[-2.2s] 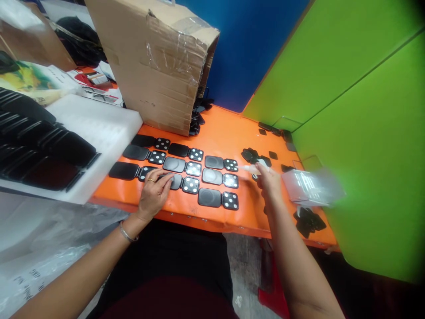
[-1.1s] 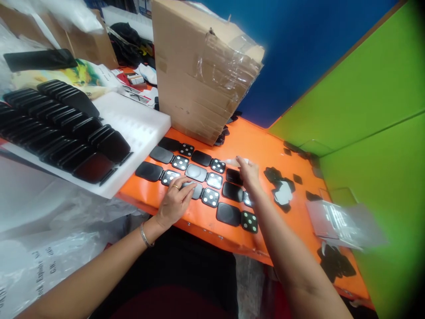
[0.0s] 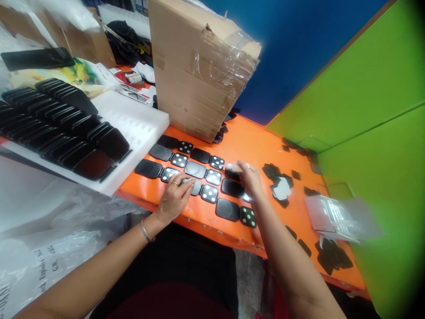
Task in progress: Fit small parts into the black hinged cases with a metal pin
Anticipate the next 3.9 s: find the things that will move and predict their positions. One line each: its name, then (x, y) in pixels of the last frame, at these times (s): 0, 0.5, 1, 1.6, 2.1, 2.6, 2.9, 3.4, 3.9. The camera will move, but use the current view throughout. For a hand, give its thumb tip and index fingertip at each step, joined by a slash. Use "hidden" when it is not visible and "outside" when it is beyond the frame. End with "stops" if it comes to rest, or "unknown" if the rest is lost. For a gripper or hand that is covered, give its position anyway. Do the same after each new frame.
small white glue bottle: (236, 167) (236, 168) (234, 173) (236, 178) (230, 187) (230, 193) (230, 198) (232, 181) (236, 176)
right hand: (238, 162)/(243, 169) (239, 162)/(242, 169) (235, 167)/(235, 174) (239, 172)/(242, 180) (232, 180)/(231, 189) unknown

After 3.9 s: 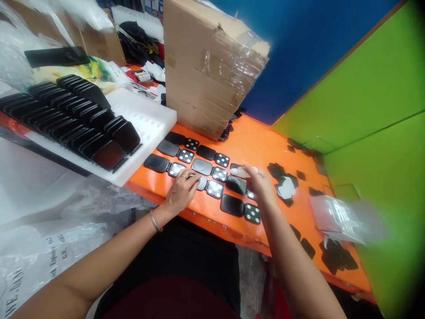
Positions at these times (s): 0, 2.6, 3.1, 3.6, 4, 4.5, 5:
small white glue bottle: (242, 172) hidden (206, 151) (202, 157) (203, 158) (197, 162) (196, 168)
left hand: (198, 181)/(204, 176) (171, 166)/(171, 157) (171, 166)/(171, 157) (169, 165)/(172, 156) (166, 164)/(171, 156) stops

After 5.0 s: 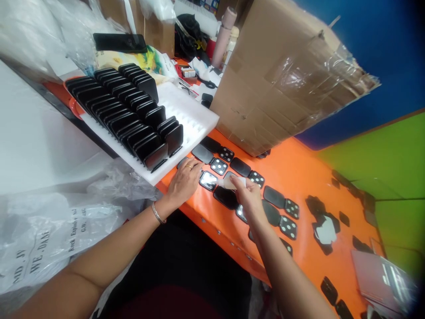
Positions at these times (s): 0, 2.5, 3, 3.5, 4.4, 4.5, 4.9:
small white glue bottle: (230, 183) (373, 290) (366, 288) stops
black hinged case: (254, 237) (254, 237) (254, 237) (254, 237) (254, 237) (254, 237) (263, 234)
black square insert: hidden hidden hidden hidden (282, 259) (275, 266) (297, 270)
left hand: (199, 171)/(207, 165) (224, 227)/(223, 230) unknown
right hand: (232, 175)/(230, 183) (370, 292)/(370, 298) (320, 235)/(329, 239) (325, 241)/(338, 241) (302, 276)/(308, 261) (288, 273)/(285, 254) (306, 282)/(302, 266)

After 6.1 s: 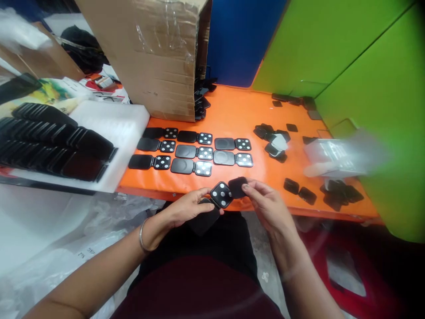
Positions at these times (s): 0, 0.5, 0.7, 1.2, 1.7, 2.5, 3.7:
black square insert: (238, 187) (221, 198) (222, 199) (222, 200) (219, 194) (220, 193) (222, 196)
left hand: (219, 206)/(223, 200) (218, 210)/(224, 198) (218, 211)/(224, 196) (219, 212)/(225, 198) (215, 194)/(217, 201) (214, 193)/(218, 200) (228, 212)/(225, 199)
right hand: (241, 186)/(244, 191) (224, 194)/(230, 199) (224, 194)/(230, 201) (223, 195)/(229, 201) (224, 193)/(224, 192) (225, 190)/(231, 185) (226, 185)/(226, 198)

